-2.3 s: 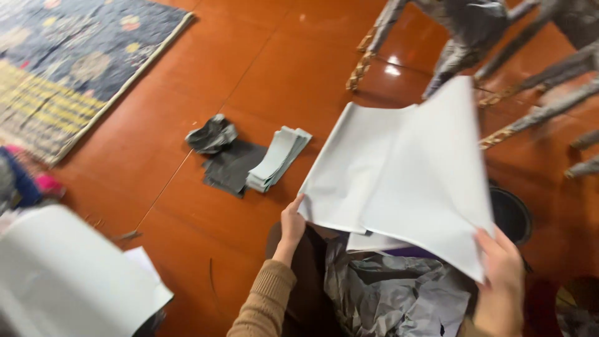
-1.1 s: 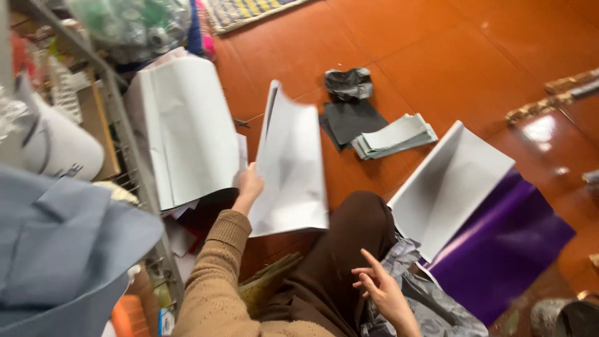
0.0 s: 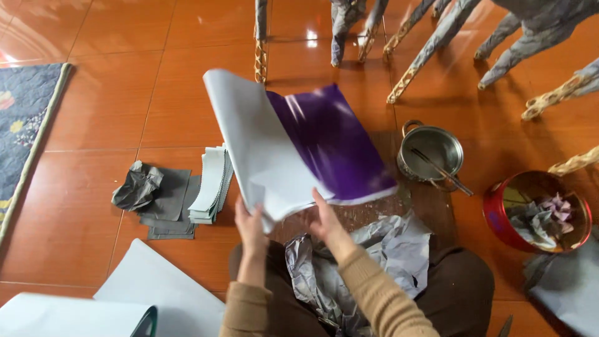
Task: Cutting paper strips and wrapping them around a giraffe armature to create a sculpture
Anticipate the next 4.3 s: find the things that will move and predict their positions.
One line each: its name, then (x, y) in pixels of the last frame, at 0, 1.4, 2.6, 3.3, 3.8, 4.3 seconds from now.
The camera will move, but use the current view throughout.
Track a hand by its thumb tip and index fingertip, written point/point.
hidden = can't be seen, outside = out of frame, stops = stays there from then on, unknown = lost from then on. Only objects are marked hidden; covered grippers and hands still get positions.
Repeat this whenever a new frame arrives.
folded white paper sheet: (164, 290) (164, 290) outside hidden hidden hidden
glossy purple paper with white back: (295, 145) (318, 161) stops
folded green paper with pale mint back: (75, 318) (80, 288) (176, 310) (88, 284) (93, 288) (93, 288)
left hand: (266, 207)/(245, 191) (134, 313)/(125, 329) outside (104, 329)/outside (205, 231)/(205, 225) (243, 216)/(241, 212)

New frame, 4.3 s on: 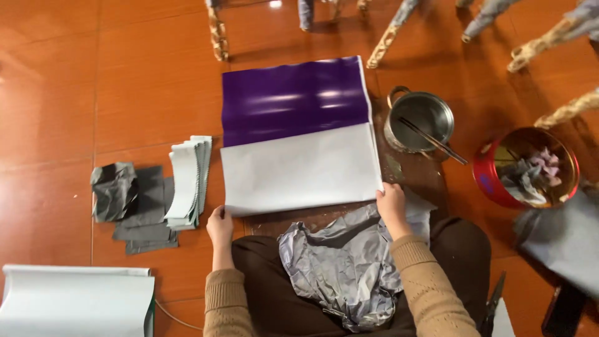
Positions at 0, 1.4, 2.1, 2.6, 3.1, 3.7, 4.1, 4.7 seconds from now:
left hand: (227, 211)/(223, 206) (302, 213)/(305, 193) (298, 207)/(298, 189) (298, 206)/(298, 188) (296, 205)/(296, 188) (298, 206)/(297, 187) (298, 209)/(299, 187) (242, 221)/(245, 193)
right hand: (378, 192)/(383, 184) (377, 185)/(375, 171) (377, 184)/(376, 171) (376, 184)/(375, 170) (375, 182)/(374, 168) (381, 181)/(377, 168) (303, 223)/(299, 208) (361, 207)/(373, 192)

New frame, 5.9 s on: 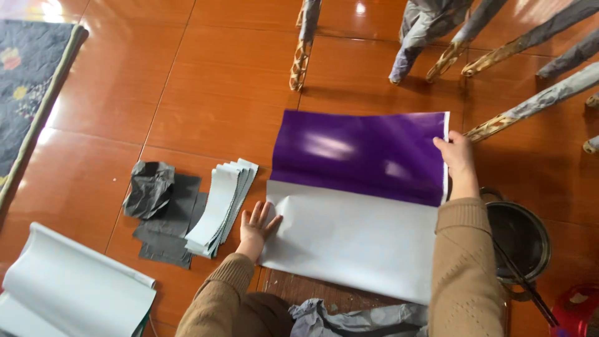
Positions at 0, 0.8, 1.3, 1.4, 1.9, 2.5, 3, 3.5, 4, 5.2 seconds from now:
glossy purple paper with white back: (358, 201) (346, 233) (342, 228) (342, 229) (345, 230) (346, 236) (346, 234) (346, 236) (346, 237) (343, 229)
left hand: (257, 248)/(282, 217) (254, 236)/(257, 224) (254, 236)/(247, 236) (257, 248)/(246, 236) (263, 250)/(255, 219) (352, 216)/(351, 192) (348, 215)/(351, 191) (297, 202)/(292, 179) (308, 218)/(305, 196) (345, 286)/(357, 241)
right hand: (432, 139)/(437, 138) (428, 275)/(418, 269) (412, 279)/(416, 269) (414, 281)/(418, 271) (416, 284)/(429, 279) (417, 286)/(430, 281) (345, 206)/(357, 186) (406, 216)/(430, 201) (406, 215)/(438, 204) (376, 268)/(383, 274)

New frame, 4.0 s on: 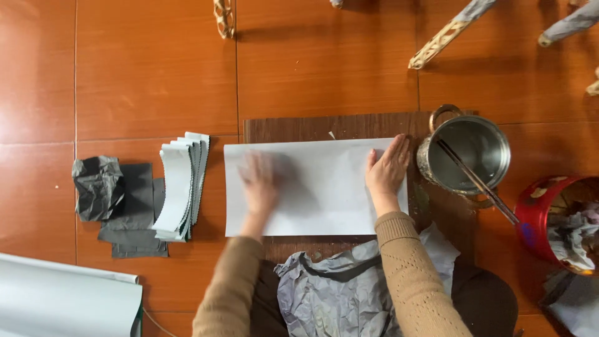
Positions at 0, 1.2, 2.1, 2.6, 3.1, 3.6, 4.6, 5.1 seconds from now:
glossy purple paper with white back: (316, 188) (312, 181) (311, 186) (319, 182) (328, 188) (330, 186) (331, 191) (325, 195)
black-handled pinking shears: outside outside outside outside outside outside (461, 228) (404, 192)
gold-handled scissors: outside outside outside outside outside outside (451, 259) (413, 204)
left hand: (276, 179)/(267, 157) (324, 235)/(328, 189) (244, 214)/(241, 209) (257, 232)/(253, 208) (266, 234)/(253, 222) (266, 235)/(263, 217) (266, 237)/(258, 222) (268, 236)/(258, 220)
right hand: (372, 153)/(400, 135) (352, 210)/(360, 214) (362, 226)/(370, 219) (517, 319)/(511, 309) outside outside (455, 267)/(471, 241) (405, 215)/(408, 197)

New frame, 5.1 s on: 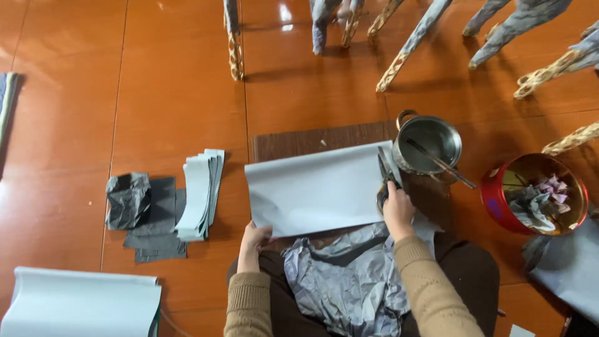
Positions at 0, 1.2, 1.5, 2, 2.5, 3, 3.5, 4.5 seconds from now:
glossy purple paper with white back: (321, 189) (318, 185) (325, 185) (328, 183) (325, 185) (326, 187) (331, 186) (333, 182)
black-handled pinking shears: (386, 180) (308, 255) (299, 255) (289, 251) (284, 249) (285, 243) (284, 239) (275, 211)
left hand: (274, 227)/(264, 216) (274, 217)/(266, 214) (279, 217)/(273, 211) (278, 218)/(269, 212) (279, 221)/(269, 216) (279, 220)/(269, 213) (271, 212)/(254, 201) (274, 212)/(260, 196)
right hand: (389, 198)/(389, 183) (324, 250)/(304, 265) (307, 246)/(292, 260) (287, 247)/(283, 256) (274, 246)/(278, 254) (272, 238)/(279, 250) (271, 240)/(278, 248) (261, 216)/(271, 225)

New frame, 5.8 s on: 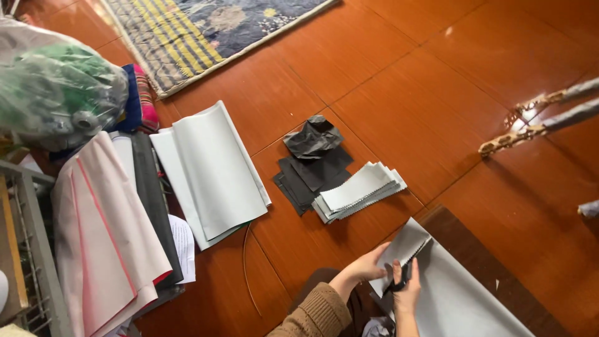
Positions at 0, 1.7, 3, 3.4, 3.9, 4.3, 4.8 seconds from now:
glossy purple paper with white back: (454, 290) (469, 331) (466, 335) stops
black-handled pinking shears: (402, 269) hidden outside outside outside outside (406, 328)
white zigzag-edged paper strip: (401, 245) (357, 234) stops
left hand: (386, 276)/(388, 244) (389, 297)/(384, 277) (396, 310)/(389, 287) (392, 314)/(387, 289) (391, 314)/(387, 291) (391, 313)/(386, 280) (396, 303)/(396, 265)

